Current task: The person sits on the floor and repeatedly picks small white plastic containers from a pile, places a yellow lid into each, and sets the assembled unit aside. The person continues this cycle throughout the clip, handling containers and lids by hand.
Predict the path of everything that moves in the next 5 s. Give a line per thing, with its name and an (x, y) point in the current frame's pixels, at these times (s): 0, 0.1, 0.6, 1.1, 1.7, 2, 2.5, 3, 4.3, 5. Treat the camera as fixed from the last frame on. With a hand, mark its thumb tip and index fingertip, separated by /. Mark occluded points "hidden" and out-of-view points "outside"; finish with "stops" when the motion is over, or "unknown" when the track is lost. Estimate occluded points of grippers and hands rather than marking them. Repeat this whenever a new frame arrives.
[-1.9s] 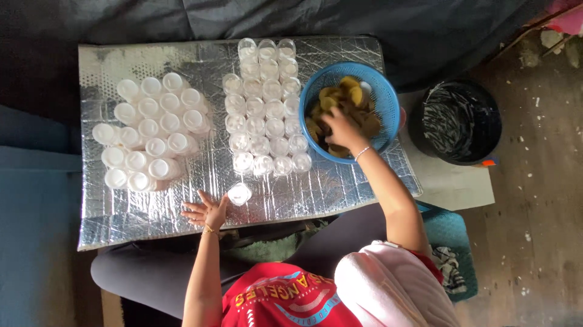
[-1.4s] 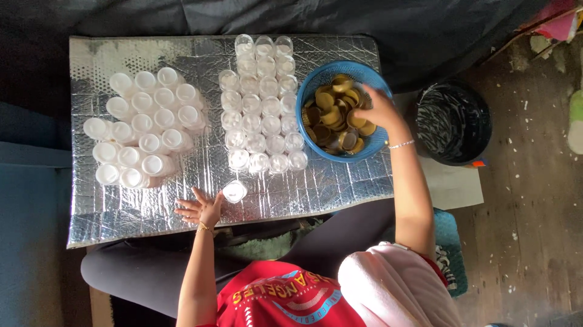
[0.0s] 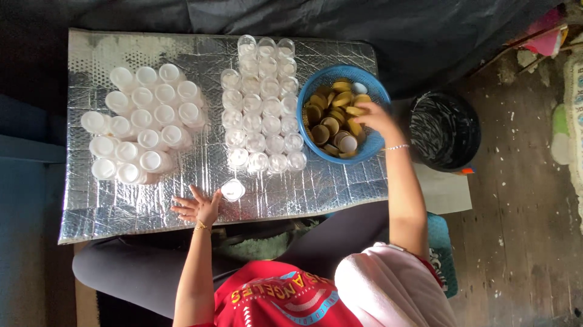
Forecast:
white round lid: (359, 88) (359, 88) (359, 88) (359, 88) (359, 88) (352, 85) (350, 111) (363, 133) (210, 214) (216, 196)
left hand: (220, 190)/(188, 185) (220, 189)/(189, 185) (218, 189)/(190, 183) (217, 189)/(188, 182) (218, 190)/(189, 183) (218, 190)/(190, 184) (219, 189)/(191, 183) (221, 193)/(196, 185) (234, 191)/(228, 186) (232, 193)/(228, 189)
right hand: (353, 120)/(359, 104) (344, 134)/(350, 107) (330, 133)/(327, 111) (327, 100)/(350, 85) (355, 135)/(353, 138) (334, 96)/(336, 87) (336, 123)/(334, 120) (350, 122)/(353, 113) (246, 186)/(246, 176) (244, 186)/(243, 184)

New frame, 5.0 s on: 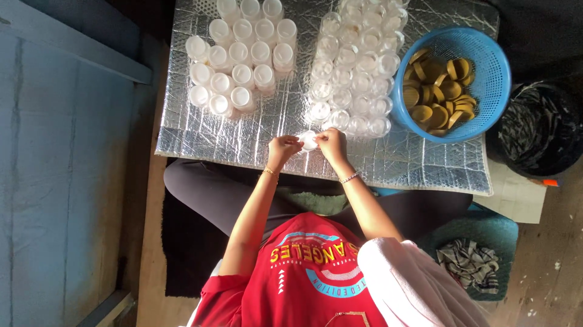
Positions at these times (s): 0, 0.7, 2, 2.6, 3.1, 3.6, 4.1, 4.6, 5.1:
left hand: (302, 144)/(298, 139) (304, 144)/(299, 140) (308, 146)/(300, 139) (310, 146)/(298, 133) (313, 148)/(302, 129) (316, 149)/(305, 132) (316, 154)/(301, 134) (314, 153)/(305, 128) (318, 151)/(306, 129)
right hand: (315, 139)/(315, 138) (311, 136)/(315, 137) (307, 137)/(312, 134) (316, 151)/(315, 141) (313, 150)/(308, 149) (317, 150)/(316, 137) (316, 140)/(315, 129) (310, 139)/(315, 143) (293, 143)/(314, 135)

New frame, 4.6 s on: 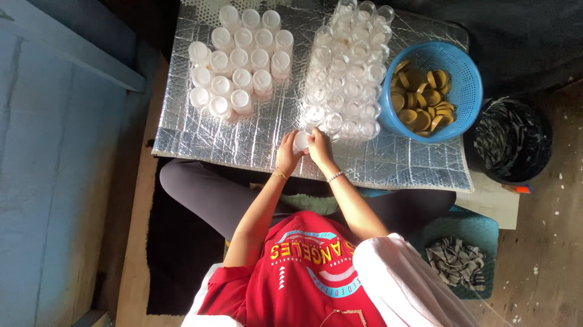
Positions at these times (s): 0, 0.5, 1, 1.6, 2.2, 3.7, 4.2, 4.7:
small translucent plastic jar: (301, 144) (300, 143) (300, 143) (299, 143) (258, 94) stops
white round lid: (302, 141) (301, 141) (301, 140) (300, 141) (258, 92) stops
left hand: (306, 152)/(298, 129) (310, 151)/(298, 129) (307, 152)/(292, 132) (302, 153)/(290, 134) (260, 154)/(250, 145) (293, 144)/(291, 139) (253, 143)/(247, 143) (288, 139)/(252, 121)
right hand: (303, 137)/(308, 141) (288, 140)/(307, 134) (310, 131)/(310, 137) (297, 143)/(302, 127) (268, 115)/(281, 86) (394, 107)/(400, 89) (421, 92)/(414, 84) (408, 123)/(407, 92)

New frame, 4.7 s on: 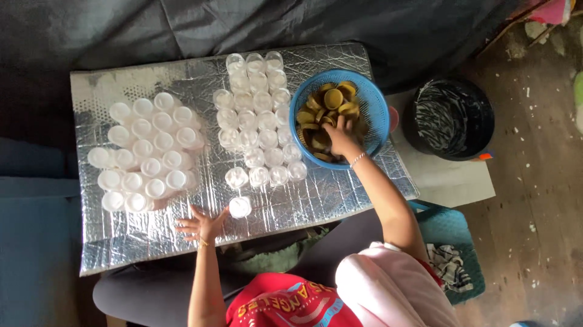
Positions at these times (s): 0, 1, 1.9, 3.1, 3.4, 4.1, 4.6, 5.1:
white round lid: hidden hidden hidden hidden (333, 132) (360, 136) (297, 179) (248, 202)
left hand: (228, 209)/(187, 204) (230, 209)/(190, 204) (229, 208)/(188, 204) (228, 208)/(188, 204) (228, 209)/(188, 204) (229, 208)/(189, 204) (235, 228)/(212, 216) (240, 211)/(235, 205)
right hand: (336, 155)/(324, 126) (338, 157)/(333, 115) (330, 148)/(332, 133) (323, 160)/(330, 145) (335, 126)/(331, 119) (359, 114)/(359, 122) (297, 176)/(298, 166) (252, 202)/(256, 193)

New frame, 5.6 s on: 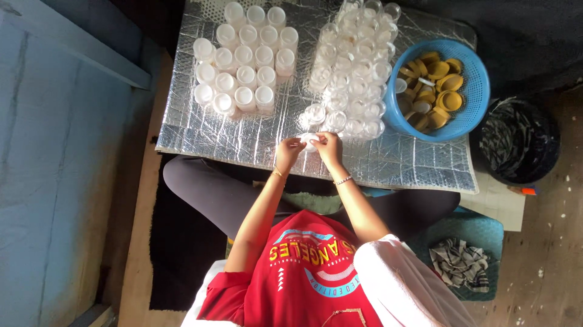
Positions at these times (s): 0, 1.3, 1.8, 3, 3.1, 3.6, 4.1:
left hand: (308, 143)/(301, 138) (309, 146)/(300, 137) (303, 142)/(299, 137) (299, 139)/(294, 142) (299, 140)/(295, 143) (303, 157)/(297, 132) (309, 153)/(305, 130)
right hand: (310, 142)/(316, 134) (316, 137)/(318, 136) (313, 136)/(315, 135) (312, 138)/(304, 133) (312, 140)/(301, 136) (306, 146)/(316, 131) (298, 141)/(310, 136)

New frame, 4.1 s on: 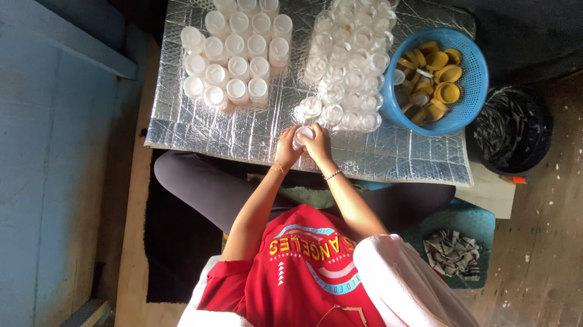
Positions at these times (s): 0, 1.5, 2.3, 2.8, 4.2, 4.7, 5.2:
small translucent plastic jar: (302, 139) (302, 137) (299, 137) (269, 138) (232, 109) stops
white round lid: (303, 135) (303, 135) (300, 135) (271, 135) (231, 108) stops
small translucent plastic jar: (309, 108) (309, 108) (309, 108) (309, 108) (296, 131) (299, 129) (294, 128)
left hand: (305, 148)/(301, 124) (297, 147)/(302, 123) (301, 147)/(300, 124) (276, 140)/(259, 128) (258, 136)/(241, 132) (281, 133)/(256, 122) (286, 137)/(257, 117)
right hand: (294, 136)/(306, 131) (297, 146)/(306, 126) (305, 128)/(304, 127) (320, 139)/(316, 137) (298, 140)/(305, 127) (306, 130)/(316, 100) (403, 78)/(436, 55)

